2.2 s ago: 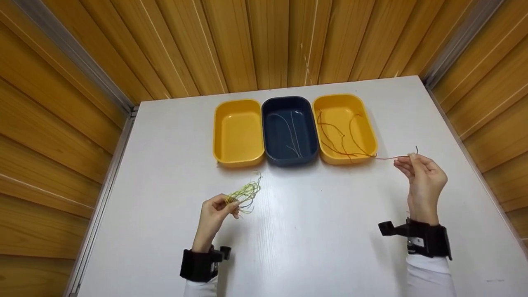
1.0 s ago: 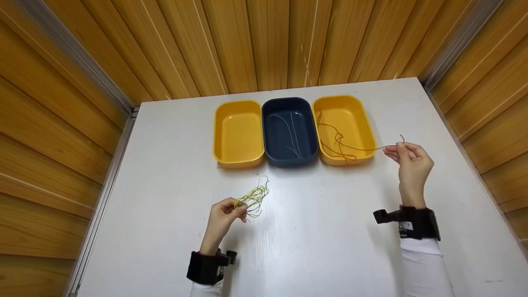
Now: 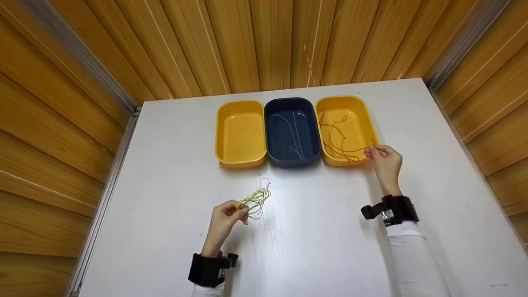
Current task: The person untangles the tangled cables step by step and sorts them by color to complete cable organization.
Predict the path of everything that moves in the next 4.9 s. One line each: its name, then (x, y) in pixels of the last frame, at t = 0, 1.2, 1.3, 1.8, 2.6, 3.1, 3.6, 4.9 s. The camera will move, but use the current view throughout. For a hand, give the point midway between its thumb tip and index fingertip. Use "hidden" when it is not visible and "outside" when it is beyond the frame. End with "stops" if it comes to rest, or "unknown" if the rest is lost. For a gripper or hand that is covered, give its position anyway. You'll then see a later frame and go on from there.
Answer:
tangled bundle of yellow-green and gray cables: (255, 200) (265, 197) (267, 195) (279, 193) (289, 195) (289, 194) (290, 192) (302, 198)
left hand: (252, 213) (263, 208) (265, 208) (275, 204) (286, 199) (288, 196) (287, 190) (278, 191)
right hand: (374, 149) (371, 148) (369, 149) (330, 168) (294, 196) (293, 202) (294, 203) (306, 207)

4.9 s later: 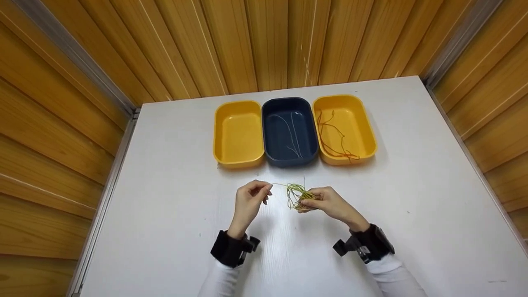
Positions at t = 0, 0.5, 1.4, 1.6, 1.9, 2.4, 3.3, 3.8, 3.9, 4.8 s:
tangled bundle of yellow-green and gray cables: (299, 196) (302, 197) (311, 196) (313, 195) (321, 194) (329, 188) (348, 181) stops
yellow-green cable: (282, 185) (280, 186) (273, 184) (272, 183) (265, 182) (265, 180) (222, 182) (228, 170) (227, 163) (221, 113)
left hand: (276, 190) (270, 188) (248, 183) (245, 182) (231, 180) (226, 181) (189, 184) (191, 170) (192, 166) (184, 122)
right hand: (304, 206) (309, 205) (323, 204) (325, 201) (330, 198) (334, 192) (355, 189) (349, 193) stops

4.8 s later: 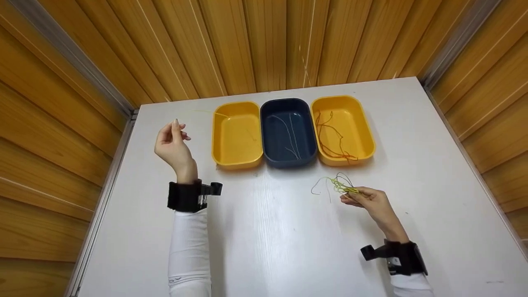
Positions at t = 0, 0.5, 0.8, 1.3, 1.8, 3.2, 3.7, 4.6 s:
tangled bundle of yellow-green and gray cables: (343, 185) (343, 185) (342, 187) (342, 187) (342, 187) (329, 187) (322, 188) (316, 192)
yellow-green cable: (219, 115) (224, 118) (227, 134) (235, 147) (241, 157) (246, 163) stops
left hand: (182, 123) (191, 126) (200, 141) (213, 153) (223, 160) (269, 175) (292, 189) (295, 194)
right hand: (349, 196) (349, 197) (348, 197) (350, 197) (349, 197) (335, 196) (329, 196) (323, 200)

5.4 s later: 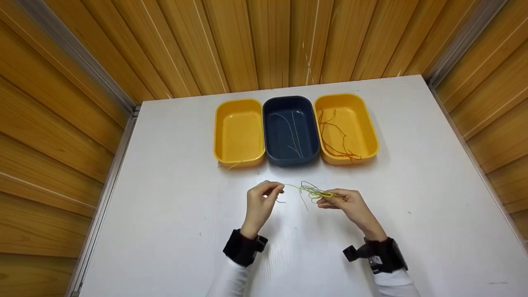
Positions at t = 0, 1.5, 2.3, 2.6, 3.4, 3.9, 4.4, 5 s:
tangled bundle of yellow-green and gray cables: (318, 193) (337, 188) (351, 190) (347, 191) (345, 192) stops
yellow-green cable: (295, 187) (282, 179) (264, 166) (251, 148) (235, 130) (231, 116) (235, 129) (243, 135)
left hand: (287, 188) (249, 178) (217, 171) (216, 166) (208, 152) (209, 147) (222, 152) (234, 161)
right hand: (325, 199) (344, 195) (361, 197) (357, 199) (355, 199) stops

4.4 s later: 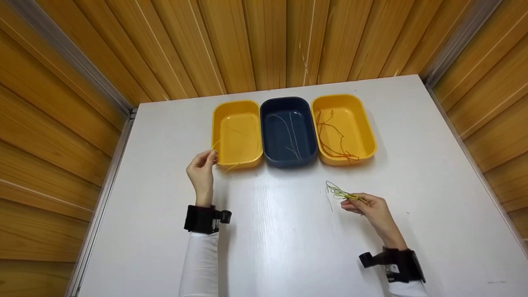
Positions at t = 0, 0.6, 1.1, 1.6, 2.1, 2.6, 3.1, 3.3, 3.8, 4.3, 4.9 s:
tangled bundle of yellow-green and gray cables: (342, 193) (341, 193) (340, 194) (339, 194) (335, 192) (324, 192) (318, 196) (319, 197) (323, 195) (331, 194) (337, 192)
yellow-green cable: (232, 131) (240, 137) (246, 140) stops
yellow-green cable: hidden hidden hidden hidden hidden hidden (307, 197) (304, 194) (300, 191) (292, 185) (267, 177)
left hand: (219, 154) (232, 163) (236, 161) (237, 162) (251, 167) (295, 187) (309, 198) (305, 197) (293, 192) (272, 185) (240, 178)
right hand: (350, 200) (349, 201) (349, 202) (348, 203) (343, 200) (333, 199) (327, 203) (328, 203) (334, 202) (342, 200) (349, 200)

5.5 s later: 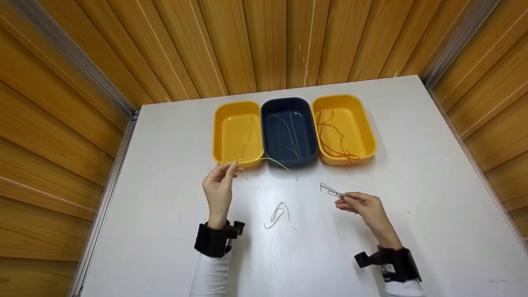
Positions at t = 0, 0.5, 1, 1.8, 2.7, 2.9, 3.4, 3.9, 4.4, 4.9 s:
tangled bundle of yellow-green and gray cables: (333, 192) (333, 192) (333, 192) (331, 193) (330, 192) (330, 193) (327, 193) (319, 200) (315, 203) (339, 197)
yellow-green cable: (264, 159) (247, 147) (239, 135) (236, 147) stops
gray cable: hidden hidden hidden hidden hidden hidden hidden hidden (309, 201) (282, 180)
left hand: (240, 167) (231, 156) (234, 151) (245, 161) (248, 167) (254, 170) (278, 183) (305, 195) (306, 201) (275, 180)
right hand: (345, 201) (344, 200) (344, 201) (343, 202) (341, 202) (341, 202) (339, 203) (332, 207) (329, 208) (349, 203)

